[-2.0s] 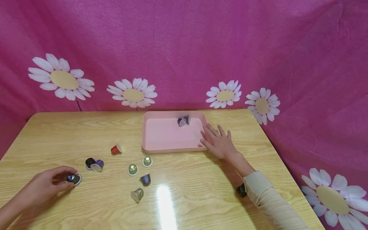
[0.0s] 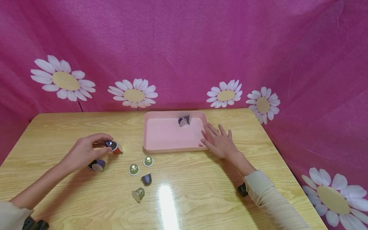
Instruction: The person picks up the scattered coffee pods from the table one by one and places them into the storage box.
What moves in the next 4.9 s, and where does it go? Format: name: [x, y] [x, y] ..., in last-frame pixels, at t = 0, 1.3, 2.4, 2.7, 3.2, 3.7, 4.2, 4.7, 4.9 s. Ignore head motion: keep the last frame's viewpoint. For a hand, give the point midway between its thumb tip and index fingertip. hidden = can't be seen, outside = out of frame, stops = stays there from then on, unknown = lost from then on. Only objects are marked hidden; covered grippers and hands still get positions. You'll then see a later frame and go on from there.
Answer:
dark metallic blue coffee pod: [112, 145] [147, 129] [168, 125] [170, 124] [173, 122] stops
left hand: [118, 143] [153, 128] [173, 125] [175, 124] [178, 122] stops

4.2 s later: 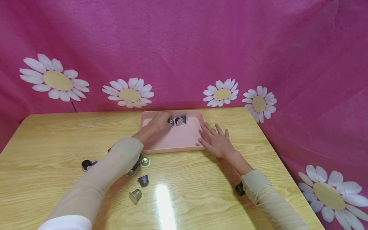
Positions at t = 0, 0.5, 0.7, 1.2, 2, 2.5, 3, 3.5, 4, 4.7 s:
left hand: [175, 122] [175, 120] [174, 119] [169, 116] [138, 119] [112, 136] [94, 155] [94, 161] stops

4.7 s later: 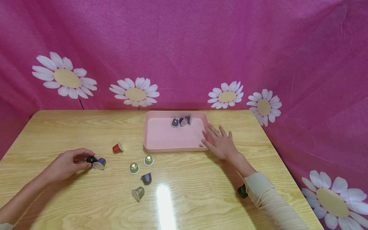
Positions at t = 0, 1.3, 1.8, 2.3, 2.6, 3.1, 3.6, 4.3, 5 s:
black coffee pod: [92, 160] [94, 147] [113, 138] [132, 131] [142, 127] [156, 123] [164, 122] stops
left hand: [101, 159] [100, 145] [118, 135] [136, 129] [147, 126] [160, 122] [168, 122] [169, 119] [171, 119]

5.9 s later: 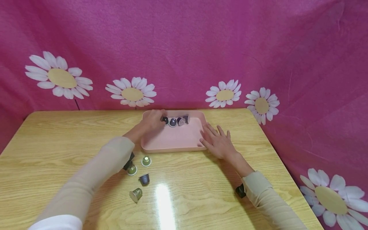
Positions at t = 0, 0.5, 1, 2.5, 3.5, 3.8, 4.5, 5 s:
blue-purple coffee pod: [96, 165] [96, 165] [96, 165] [96, 165] [95, 165] [96, 164] [107, 148] [129, 135]
left hand: [168, 119] [163, 117] [153, 118] [105, 158] [106, 166] [106, 164] [118, 148] [137, 136]

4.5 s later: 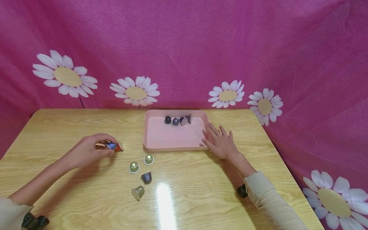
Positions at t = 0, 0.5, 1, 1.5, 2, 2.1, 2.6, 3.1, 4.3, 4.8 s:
blue-purple coffee pod: [111, 146] [132, 134] [150, 123] [157, 119] [160, 120] stops
left hand: [121, 147] [140, 135] [157, 125] [164, 120] [166, 119] [166, 119] [167, 120] [166, 119] [166, 117] [163, 117]

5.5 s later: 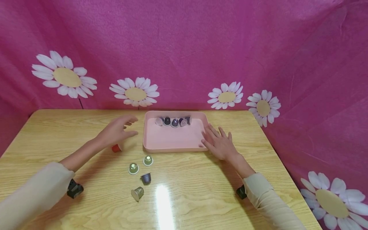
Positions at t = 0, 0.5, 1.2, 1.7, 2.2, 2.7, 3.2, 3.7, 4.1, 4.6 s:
red coffee pod: [117, 148] [117, 148] [117, 147] [118, 147] [118, 146] [122, 140] [131, 131] [145, 125] [157, 125] [172, 125]
left hand: [142, 126] [129, 139] [125, 146] [126, 145] [126, 144] [130, 139] [138, 131] [152, 126] [163, 125] [178, 125]

